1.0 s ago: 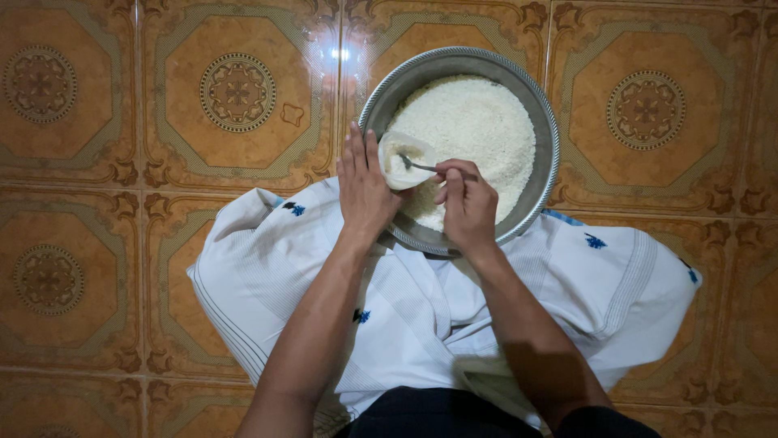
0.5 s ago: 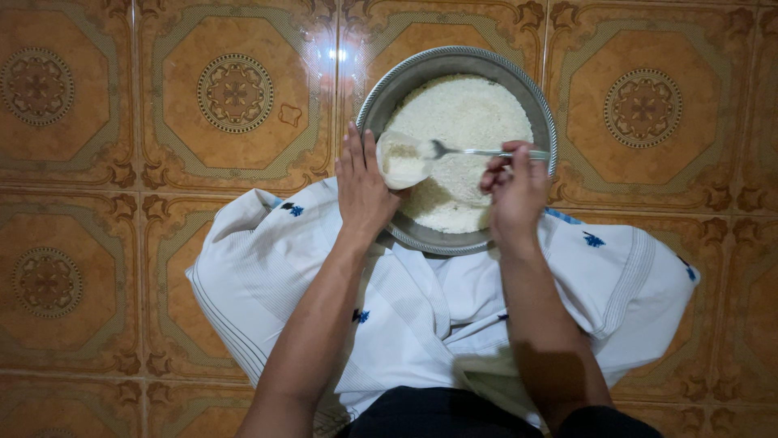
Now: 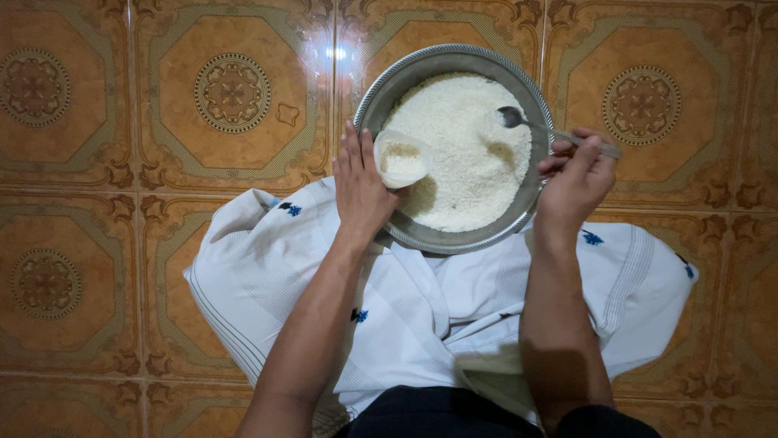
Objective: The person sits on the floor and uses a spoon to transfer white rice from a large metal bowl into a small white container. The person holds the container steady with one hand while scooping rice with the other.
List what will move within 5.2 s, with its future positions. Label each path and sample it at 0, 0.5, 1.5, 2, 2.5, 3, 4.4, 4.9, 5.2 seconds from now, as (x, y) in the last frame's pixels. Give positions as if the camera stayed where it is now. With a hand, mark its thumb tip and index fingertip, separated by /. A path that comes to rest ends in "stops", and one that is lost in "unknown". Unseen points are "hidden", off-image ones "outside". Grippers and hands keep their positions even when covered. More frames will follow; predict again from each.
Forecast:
metal spoon: (556, 133) (489, 155) (513, 145) (581, 143) (455, 161) (447, 162) (451, 168) (445, 165) (492, 151)
right hand: (598, 137)/(577, 134) (523, 156)/(503, 155) (559, 140)/(536, 142) (616, 139)/(593, 144) (484, 158)/(468, 158) (484, 153)/(466, 155) (472, 171)/(456, 167) (481, 160)/(463, 160) (540, 149)/(520, 150)

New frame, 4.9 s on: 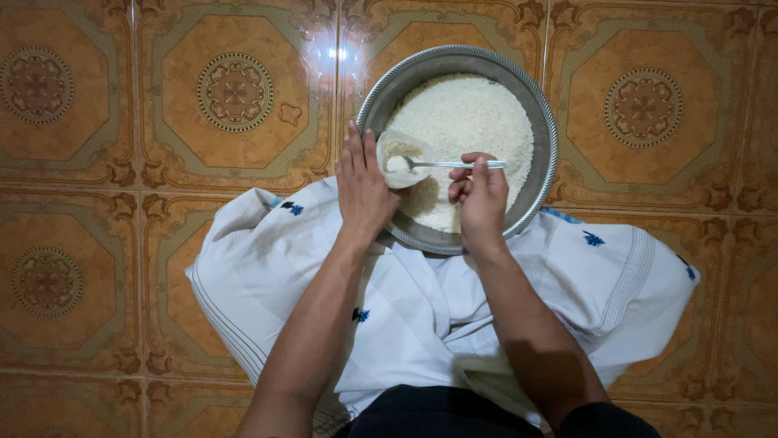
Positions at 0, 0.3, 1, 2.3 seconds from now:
metal spoon: (446, 164) (492, 151) (545, 146) (500, 150)
right hand: (482, 159)/(464, 159) (540, 148)/(520, 149) (581, 156)/(558, 151) (547, 145)/(524, 147)

